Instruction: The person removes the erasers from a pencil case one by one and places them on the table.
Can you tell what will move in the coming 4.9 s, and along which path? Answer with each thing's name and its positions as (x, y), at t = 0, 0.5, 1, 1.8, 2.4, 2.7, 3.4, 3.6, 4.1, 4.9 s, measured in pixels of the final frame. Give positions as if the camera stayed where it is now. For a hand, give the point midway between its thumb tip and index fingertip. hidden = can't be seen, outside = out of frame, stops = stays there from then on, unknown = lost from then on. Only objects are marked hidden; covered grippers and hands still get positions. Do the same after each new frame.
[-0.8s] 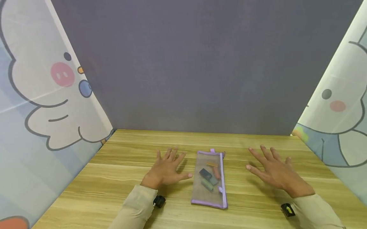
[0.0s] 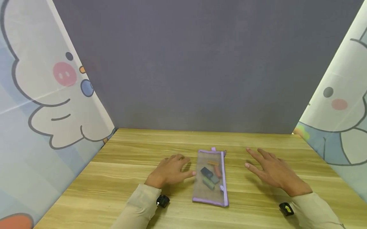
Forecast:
left hand: (193, 169) (195, 169) (197, 169) (206, 167) (212, 167) (214, 166) (218, 168) stops
right hand: (249, 160) (248, 161) (244, 165) (235, 167) (234, 161) (233, 160) (231, 159) (230, 159) (228, 157) (224, 157)

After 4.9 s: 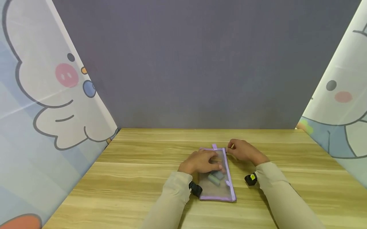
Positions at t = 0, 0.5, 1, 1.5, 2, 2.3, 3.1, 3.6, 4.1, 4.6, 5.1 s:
left hand: (221, 164) (223, 165) (222, 165) (222, 163) (223, 161) (225, 161) (224, 158) stops
right hand: (228, 152) (231, 156) (231, 159) (229, 159) (229, 160) (228, 160) (229, 160) (228, 160) (228, 160) (229, 162) (229, 165)

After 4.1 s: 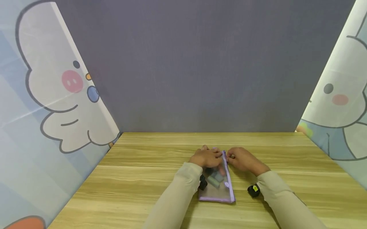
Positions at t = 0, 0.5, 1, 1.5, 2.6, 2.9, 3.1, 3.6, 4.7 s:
left hand: (225, 157) (225, 156) (224, 158) (225, 158) (228, 164) (228, 164) (228, 164) (228, 164) (227, 169)
right hand: (229, 163) (229, 165) (229, 167) (231, 170) (231, 174) (231, 175) (232, 177) (233, 178) (232, 182)

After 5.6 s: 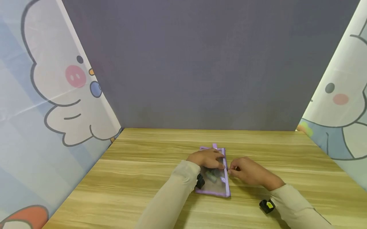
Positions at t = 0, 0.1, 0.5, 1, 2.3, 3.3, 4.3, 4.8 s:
right hand: (231, 176) (231, 177) (232, 178) (232, 183) (236, 202) (237, 200) (233, 186) (232, 180)

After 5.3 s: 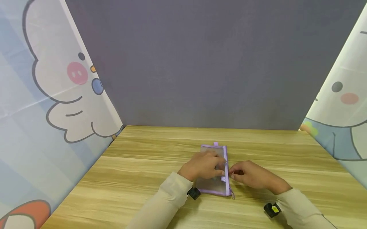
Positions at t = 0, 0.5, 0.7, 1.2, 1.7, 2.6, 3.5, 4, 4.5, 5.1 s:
translucent mesh pencil case with purple trim: (214, 170) (214, 169) (214, 170) (214, 169) (214, 169) (213, 168) (218, 167) (219, 167) stops
left hand: (227, 171) (227, 172) (225, 172) (225, 172) (225, 170) (222, 168) (224, 162) stops
right hand: (230, 179) (230, 178) (230, 177) (230, 176) (229, 177) (230, 177) (236, 175) stops

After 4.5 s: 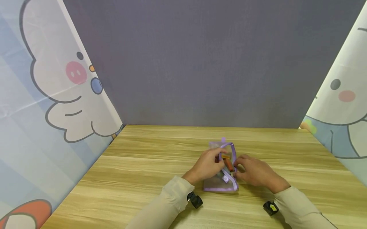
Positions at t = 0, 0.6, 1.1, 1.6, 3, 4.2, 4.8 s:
left hand: (227, 160) (226, 160) (223, 158) (221, 159) (219, 165) (217, 156) (219, 159)
right hand: (235, 175) (236, 173) (236, 171) (236, 173) (236, 168) (235, 166) (234, 164)

